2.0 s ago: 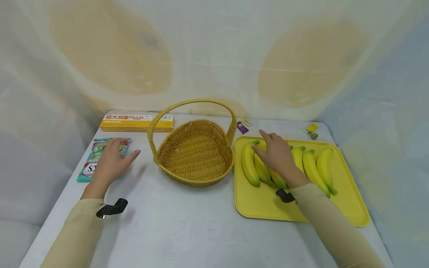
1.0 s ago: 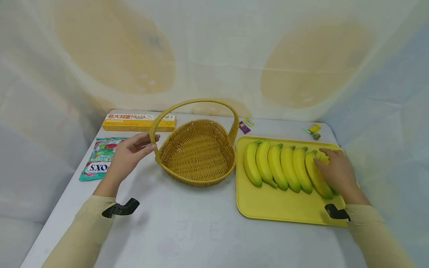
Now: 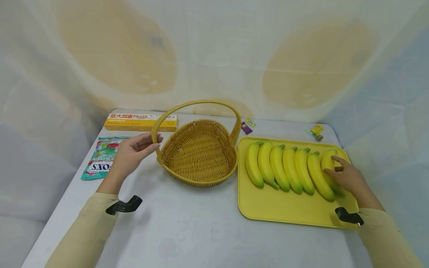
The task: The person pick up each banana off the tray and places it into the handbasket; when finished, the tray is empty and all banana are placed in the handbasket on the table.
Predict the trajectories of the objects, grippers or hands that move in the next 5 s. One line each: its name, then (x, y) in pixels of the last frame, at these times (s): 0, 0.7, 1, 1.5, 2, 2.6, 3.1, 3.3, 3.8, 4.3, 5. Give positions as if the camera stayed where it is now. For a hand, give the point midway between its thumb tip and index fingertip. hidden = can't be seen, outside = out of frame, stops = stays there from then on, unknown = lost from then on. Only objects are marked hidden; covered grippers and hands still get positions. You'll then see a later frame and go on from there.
yellow banana: (329, 170) (316, 167) (294, 165) (260, 168) (226, 157) (200, 154) (187, 161) (183, 162) stops
right hand: (330, 161) (316, 157) (296, 159) (261, 163) (225, 151) (194, 147) (184, 151) (183, 152) (182, 153) (190, 153) (226, 156)

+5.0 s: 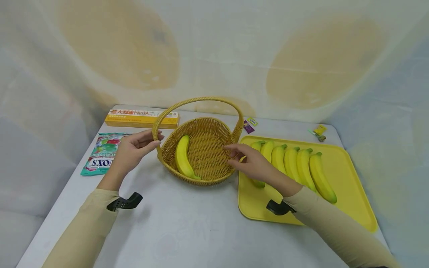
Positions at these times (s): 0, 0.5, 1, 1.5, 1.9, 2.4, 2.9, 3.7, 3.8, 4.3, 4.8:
yellow banana: (319, 177) (319, 177) (319, 177) (317, 175) (315, 172) (293, 170) (277, 170) (230, 161) (224, 157) (208, 151) (196, 156)
right hand: (227, 155) (276, 157) (312, 162) (315, 167) (314, 163) (294, 162) (276, 164) (227, 152) (221, 148) (201, 141) (194, 148)

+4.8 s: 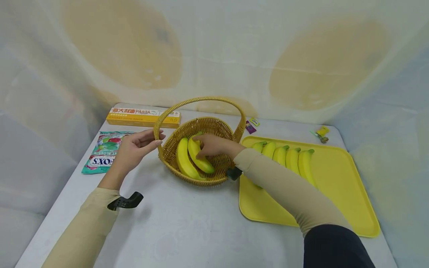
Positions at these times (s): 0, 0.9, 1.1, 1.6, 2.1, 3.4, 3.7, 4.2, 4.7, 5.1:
yellow banana: (305, 166) (305, 166) (305, 166) (305, 166) (305, 166) (283, 172) (268, 175) (241, 167) (218, 153) (211, 153)
right hand: (195, 147) (199, 152) (205, 153) (247, 157) (301, 161) (282, 167) (269, 171) (239, 160) (213, 143) (206, 146)

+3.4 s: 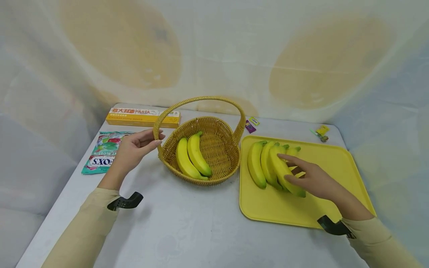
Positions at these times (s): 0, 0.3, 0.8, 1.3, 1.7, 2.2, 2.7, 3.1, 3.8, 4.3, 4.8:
yellow banana: (283, 171) (268, 174) (241, 166) (218, 152) (211, 153) stops
yellow banana: (293, 153) (293, 153) (293, 153) (293, 153) (293, 153) (293, 153) (293, 153) (293, 153) (295, 170) (296, 168) (275, 171)
right hand: (282, 166) (269, 171) (239, 159) (213, 143) (206, 145) (205, 148) (212, 146) (244, 153) (291, 162) (291, 159) (271, 162)

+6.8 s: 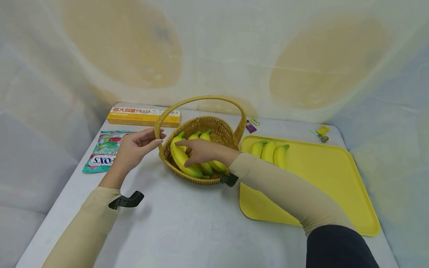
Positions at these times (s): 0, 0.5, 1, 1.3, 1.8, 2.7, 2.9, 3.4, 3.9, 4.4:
yellow banana: (280, 156) (280, 156) (280, 156) (280, 168) (283, 166) (248, 168) (228, 156) (201, 152) (192, 153) (193, 152)
right hand: (181, 155) (211, 152) (265, 149) (279, 158) (282, 159) (244, 160) (227, 150) (197, 146) (191, 148) (206, 148)

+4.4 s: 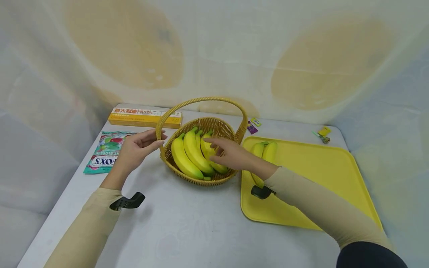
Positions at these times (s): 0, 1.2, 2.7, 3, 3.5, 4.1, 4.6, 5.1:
yellow banana: (269, 153) (271, 165) (228, 150) (216, 146) (205, 148) stops
yellow banana: (257, 151) (257, 151) (257, 151) (257, 151) (257, 151) (257, 151) (257, 151) (258, 164)
right hand: (208, 149) (270, 163) (229, 146) (214, 140) (204, 144) (211, 143) (244, 150) (255, 162)

